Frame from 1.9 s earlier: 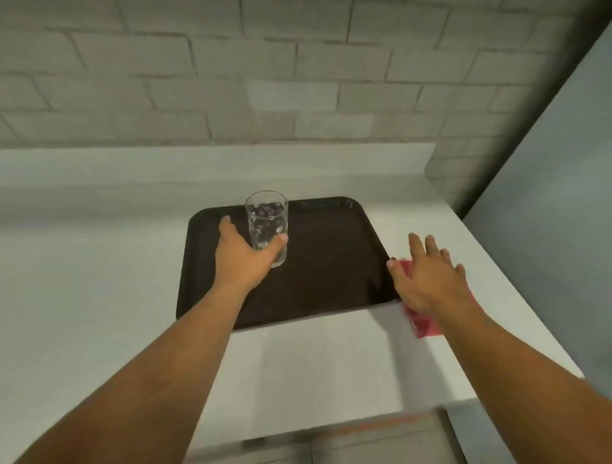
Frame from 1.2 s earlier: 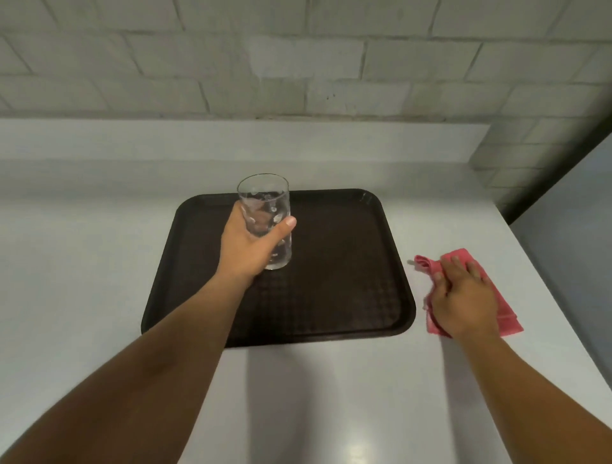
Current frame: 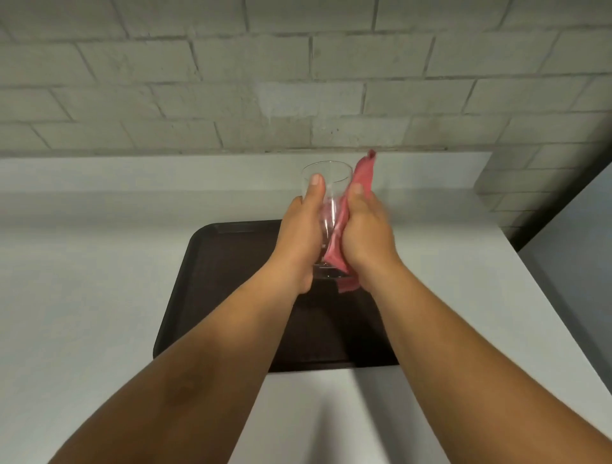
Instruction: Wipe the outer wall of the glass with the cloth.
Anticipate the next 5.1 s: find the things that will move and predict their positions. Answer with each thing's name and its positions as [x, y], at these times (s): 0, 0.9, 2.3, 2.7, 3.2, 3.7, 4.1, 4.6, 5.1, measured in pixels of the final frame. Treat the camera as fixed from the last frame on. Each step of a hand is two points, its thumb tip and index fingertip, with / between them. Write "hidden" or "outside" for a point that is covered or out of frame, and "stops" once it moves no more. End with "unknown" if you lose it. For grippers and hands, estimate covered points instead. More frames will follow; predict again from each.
clear drinking glass: [328, 220] [330, 226] [325, 232] [326, 222] [320, 226] [318, 226] [311, 220] [310, 217] [301, 205]
pink cloth: [348, 222] [343, 226] [338, 240] [345, 230] [332, 218] [328, 218] [326, 233] [321, 226] [315, 214]
left hand: [317, 173]/[332, 200] [319, 181]/[332, 203] [315, 186]/[329, 213] [297, 181]/[347, 216] [299, 182]/[346, 205] [297, 182]/[338, 206] [294, 174]/[327, 206] [287, 171]/[317, 203] [266, 166]/[316, 196]
right hand: [356, 182]/[334, 192] [350, 171]/[328, 203] [340, 198]/[336, 206] [359, 178]/[326, 205] [335, 167]/[322, 196] [324, 172]/[322, 197] [320, 193]/[320, 194] [313, 193]/[327, 188] [312, 184]/[320, 174]

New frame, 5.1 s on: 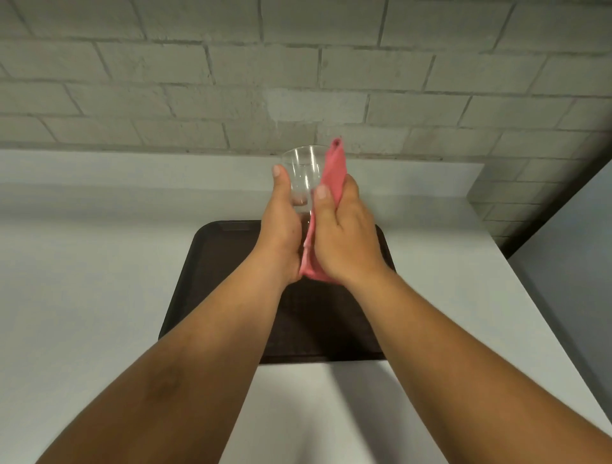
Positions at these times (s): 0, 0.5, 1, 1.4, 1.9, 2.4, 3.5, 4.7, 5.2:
clear drinking glass: [309, 204] [319, 212] [321, 215] [321, 217] [319, 222] [311, 216] [313, 233] [312, 225] [306, 227]
pink cloth: [325, 210] [334, 194] [336, 212] [334, 225] [333, 218] [323, 216] [324, 223] [324, 207] [317, 214]
left hand: [278, 165]/[322, 196] [280, 174]/[328, 197] [287, 175]/[324, 204] [290, 175]/[316, 205] [290, 182]/[324, 209] [285, 183]/[323, 209] [287, 191]/[335, 213] [286, 177]/[326, 213] [284, 184]/[328, 210]
right hand: [322, 184]/[327, 176] [339, 160]/[325, 180] [343, 166]/[326, 190] [351, 168]/[323, 203] [343, 167]/[324, 196] [320, 179]/[323, 193] [317, 189]/[328, 187] [328, 160]/[321, 187] [306, 185]/[325, 186]

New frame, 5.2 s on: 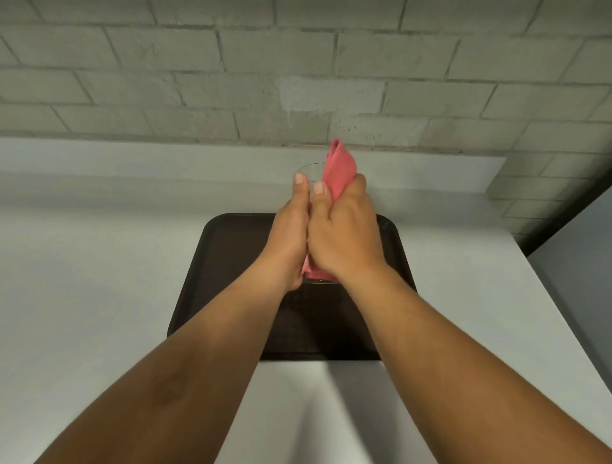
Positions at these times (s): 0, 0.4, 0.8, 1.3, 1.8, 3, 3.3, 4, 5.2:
clear drinking glass: [318, 222] [321, 219] [315, 217] [323, 220] [327, 224] [326, 216] [324, 224] [331, 235] [327, 236]
pink cloth: [330, 209] [335, 222] [326, 215] [337, 217] [341, 201] [341, 234] [338, 223] [346, 225] [345, 237]
left hand: [296, 177]/[341, 205] [292, 170]/[328, 203] [292, 173]/[340, 203] [288, 172]/[338, 211] [294, 173]/[347, 206] [299, 169]/[330, 209] [308, 177]/[337, 219] [305, 189]/[350, 224] [296, 193]/[341, 223]
right hand: [319, 178]/[339, 180] [341, 175]/[330, 195] [321, 194]/[337, 188] [354, 166]/[319, 199] [361, 148]/[329, 181] [360, 177]/[328, 210] [331, 189]/[338, 199] [360, 177]/[335, 209] [361, 185]/[326, 216]

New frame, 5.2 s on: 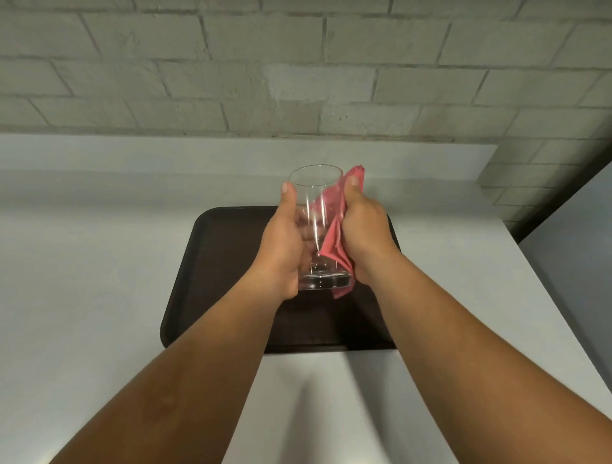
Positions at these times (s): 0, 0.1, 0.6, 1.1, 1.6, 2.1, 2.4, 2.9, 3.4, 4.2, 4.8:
clear drinking glass: [320, 228] [323, 232] [311, 220] [316, 214] [324, 222] [322, 233] [309, 226] [313, 226] [314, 233] [324, 234] [323, 234]
pink cloth: [338, 228] [339, 232] [325, 217] [335, 234] [340, 221] [335, 230] [326, 239] [331, 245] [326, 231] [336, 214] [336, 218]
left hand: [287, 184]/[334, 214] [295, 183]/[326, 228] [299, 183]/[332, 205] [294, 174]/[329, 209] [300, 180]/[344, 203] [299, 191]/[335, 214] [295, 185]/[323, 221] [294, 186]/[323, 219] [298, 191]/[333, 211] [298, 191]/[344, 213] [301, 190]/[342, 213]
right hand: [353, 175]/[318, 207] [354, 180]/[322, 207] [316, 199]/[329, 189] [345, 180]/[317, 211] [357, 166]/[323, 199] [351, 174]/[322, 205] [320, 196]/[323, 205] [334, 196]/[324, 208] [312, 203]/[335, 197] [340, 162]/[328, 190] [341, 167]/[331, 193]

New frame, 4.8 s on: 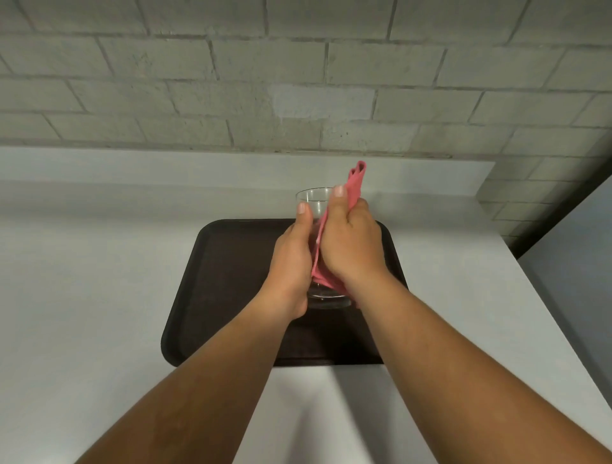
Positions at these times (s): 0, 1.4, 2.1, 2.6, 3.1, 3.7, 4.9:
clear drinking glass: [323, 248] [324, 251] [323, 243] [316, 234] [325, 241] [307, 229] [321, 240]
pink cloth: [336, 232] [335, 234] [335, 229] [330, 235] [339, 225] [320, 239] [336, 255]
left hand: [302, 205]/[341, 227] [302, 206]/[336, 225] [300, 199]/[338, 222] [298, 192]/[329, 218] [302, 200]/[330, 226] [289, 190]/[327, 219] [295, 200]/[320, 227]
right hand: [340, 183]/[331, 208] [334, 186]/[331, 211] [341, 178]/[329, 206] [321, 195]/[327, 208] [349, 176]/[330, 201] [303, 231]/[331, 202] [347, 202]/[320, 223]

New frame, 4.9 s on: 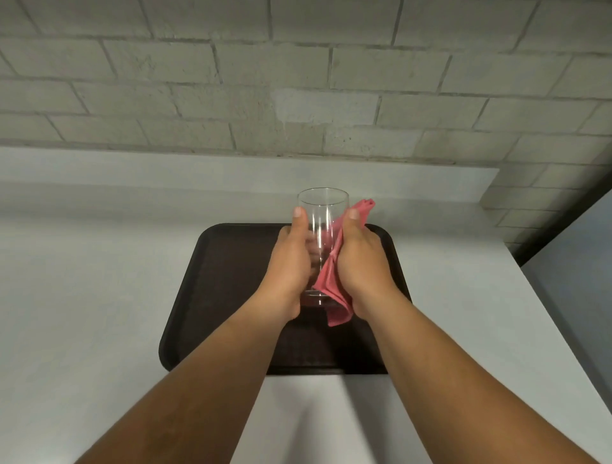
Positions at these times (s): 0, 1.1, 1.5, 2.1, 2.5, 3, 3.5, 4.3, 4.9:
clear drinking glass: [322, 247] [314, 246] [310, 242] [308, 248] [316, 248] [315, 246] [323, 251] [316, 237] [317, 243]
pink cloth: [338, 262] [328, 245] [326, 251] [326, 246] [331, 257] [330, 241] [339, 249] [332, 243] [331, 243]
left hand: [297, 206]/[321, 234] [294, 200]/[331, 222] [289, 195]/[331, 223] [305, 201]/[327, 229] [302, 198]/[333, 225] [302, 193]/[341, 220] [310, 206]/[329, 224] [281, 198]/[330, 220] [283, 202]/[322, 223]
right hand: [349, 209]/[322, 229] [318, 211]/[325, 210] [320, 211]/[320, 214] [314, 215]/[319, 208] [345, 198]/[311, 226] [335, 183]/[315, 209] [350, 194]/[331, 210] [347, 183]/[315, 221] [344, 187]/[317, 222]

